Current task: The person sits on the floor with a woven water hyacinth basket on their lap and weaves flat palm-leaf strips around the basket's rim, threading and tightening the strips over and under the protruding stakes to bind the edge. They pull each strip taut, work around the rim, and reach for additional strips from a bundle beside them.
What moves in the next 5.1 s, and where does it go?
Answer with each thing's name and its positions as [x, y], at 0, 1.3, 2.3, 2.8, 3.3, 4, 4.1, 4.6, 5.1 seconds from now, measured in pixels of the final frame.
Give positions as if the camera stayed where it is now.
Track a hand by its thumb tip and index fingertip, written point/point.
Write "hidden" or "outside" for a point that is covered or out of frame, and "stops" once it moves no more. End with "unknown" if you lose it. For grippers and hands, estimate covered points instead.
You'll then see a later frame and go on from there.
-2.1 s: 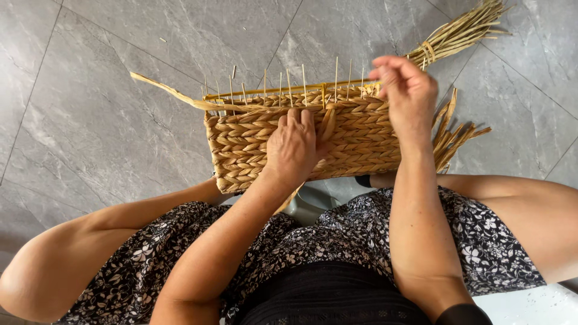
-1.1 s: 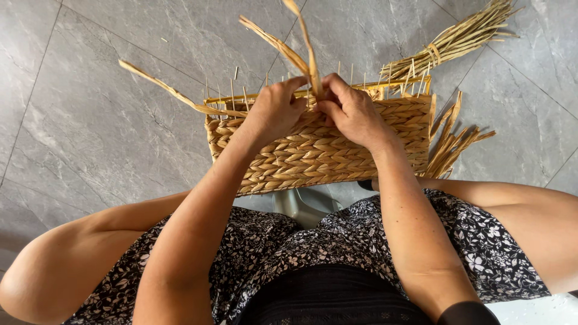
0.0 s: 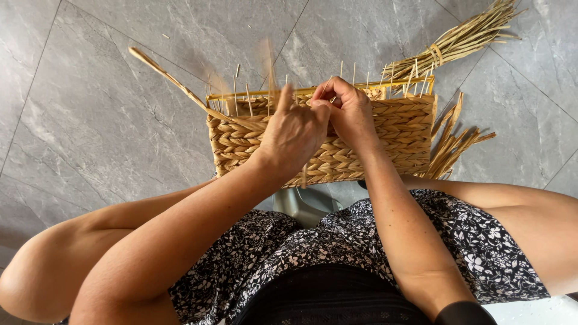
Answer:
left hand: [311, 123]/[310, 110] [261, 100]/[254, 105] [299, 99]/[296, 98] [310, 127]/[306, 121] [289, 110]/[282, 101] [280, 119]/[276, 112] [280, 120]/[274, 114] [221, 126]/[209, 128] [297, 132]/[283, 120]
right hand: [314, 100]/[317, 96] [298, 111]/[295, 105] [312, 94]/[312, 88] [304, 93]/[300, 89] [297, 104]/[296, 93] [293, 99]/[301, 93] [294, 98]/[301, 93] [295, 99]/[302, 93] [299, 96]/[306, 90]

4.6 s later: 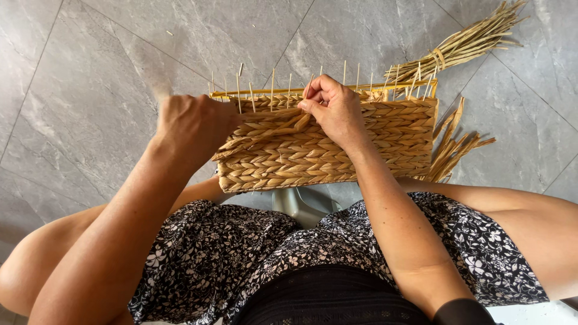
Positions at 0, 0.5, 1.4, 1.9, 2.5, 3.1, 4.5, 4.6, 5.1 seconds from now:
left hand: [223, 125]/[210, 126] [299, 133]/[284, 120] [295, 103]/[279, 96] [296, 102]/[290, 102] [270, 104]/[257, 99] [269, 110]/[255, 102] [269, 95]/[259, 94] [267, 95]/[270, 86] [290, 119]/[286, 117]
right hand: [297, 99]/[304, 94] [301, 97]/[308, 91] [296, 100]/[294, 95] [300, 96]/[303, 88] [291, 100]/[292, 91] [290, 93]/[296, 90] [277, 93]/[280, 86] [280, 92]/[280, 82] [282, 93]/[278, 90]

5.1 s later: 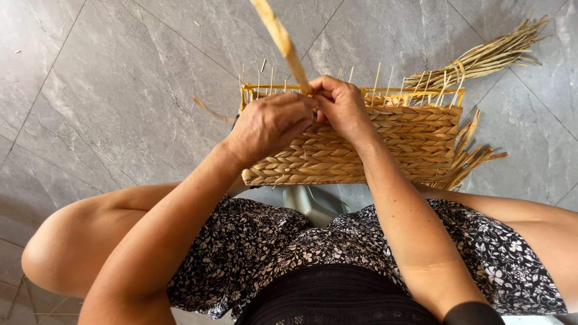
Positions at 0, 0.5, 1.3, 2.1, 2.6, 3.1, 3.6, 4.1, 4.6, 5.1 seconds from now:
left hand: [309, 117]/[306, 115] [279, 107]/[265, 103] [281, 110]/[278, 104] [285, 97]/[269, 98] [295, 115]/[285, 117] [267, 104]/[254, 99] [263, 117]/[250, 104] [272, 111]/[269, 108] [265, 104]/[252, 102] [273, 89]/[269, 91]
right hand: [303, 91]/[299, 89] [295, 98]/[298, 93] [312, 82]/[313, 80] [285, 92]/[290, 87] [287, 93]/[286, 88] [282, 98]/[277, 91] [283, 91]/[285, 89] [282, 92]/[286, 88] [264, 105]/[263, 93] [272, 86]/[275, 77]

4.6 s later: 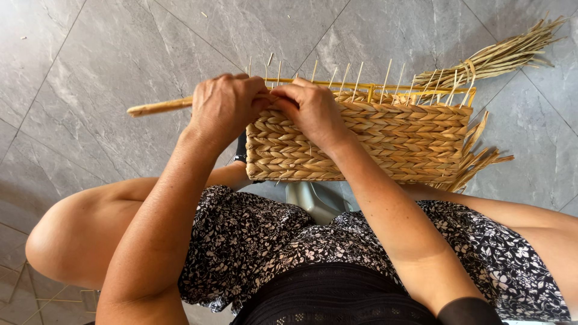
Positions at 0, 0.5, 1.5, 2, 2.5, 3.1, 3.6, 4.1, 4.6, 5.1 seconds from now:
woven water hyacinth basket: [357, 135] [358, 134] [361, 131] [360, 131] [359, 133] [362, 132] [362, 132] [362, 131] [358, 133] [337, 132]
left hand: [270, 99]/[257, 96] [279, 84]/[275, 86] [261, 107]/[244, 101] [273, 124]/[266, 101] [265, 105]/[260, 97] [276, 87]/[270, 85] [271, 96]/[268, 78] [264, 92]/[249, 94] [213, 90]/[204, 79] [224, 105]/[215, 104]
right hand: [270, 100]/[269, 87] [279, 81]/[281, 72] [272, 89]/[276, 82] [275, 84]/[281, 76] [266, 98]/[264, 82] [275, 79]/[275, 71] [266, 81]/[257, 73] [261, 82]/[266, 78] [292, 50]/[289, 43] [537, 83]/[533, 85]

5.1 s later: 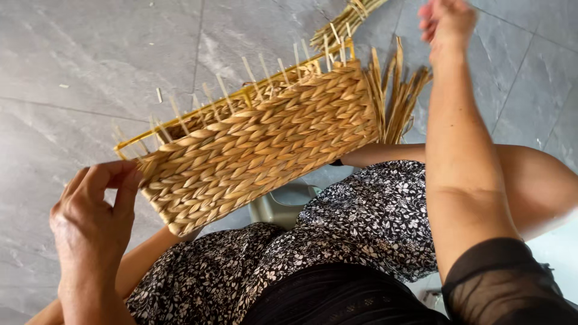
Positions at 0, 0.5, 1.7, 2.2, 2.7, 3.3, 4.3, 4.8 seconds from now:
woven water hyacinth basket: [257, 140] [261, 142] [270, 137] [270, 137] [270, 137] [271, 133] stops
flat dried leaf strip: hidden hidden outside [162, 137] [141, 169] [124, 198] [120, 195] [108, 184]
left hand: [136, 168]/[128, 172] [155, 157]/[149, 155] [189, 141]/[187, 121] [101, 144]/[109, 119] unknown
right hand: outside [364, 82]/[372, 78] outside/[385, 0] [243, 140]/[235, 152] [219, 116]/[207, 111] [199, 122]/[203, 121] [193, 134]/[196, 128] [170, 127]/[172, 119]

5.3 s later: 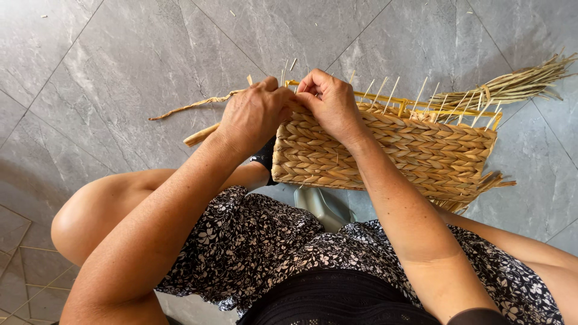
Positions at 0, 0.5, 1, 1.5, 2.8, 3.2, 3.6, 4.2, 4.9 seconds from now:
woven water hyacinth basket: [384, 144] [385, 144] [385, 144] [386, 145] [379, 143] [381, 143] [383, 141] [384, 140] [347, 165]
flat dried leaf strip: [217, 99] [190, 110] [209, 118] [243, 144] [259, 138] [255, 137] [257, 137] [190, 128] hidden
left hand: [288, 110]/[285, 100] [275, 91]/[258, 84] [288, 102]/[276, 96] [287, 89]/[293, 88] [256, 69]/[249, 61] [161, 42]/[150, 38] [289, 104]/[276, 89] [289, 89]/[282, 89] [286, 78]/[274, 49]
right hand: [290, 86]/[294, 85] [280, 98]/[279, 85] [285, 82]/[291, 73] [294, 103]/[285, 82] [309, 92]/[310, 85] [286, 81]/[287, 74] [289, 79]/[288, 74] [275, 81]/[287, 73] [415, 150]/[425, 143]

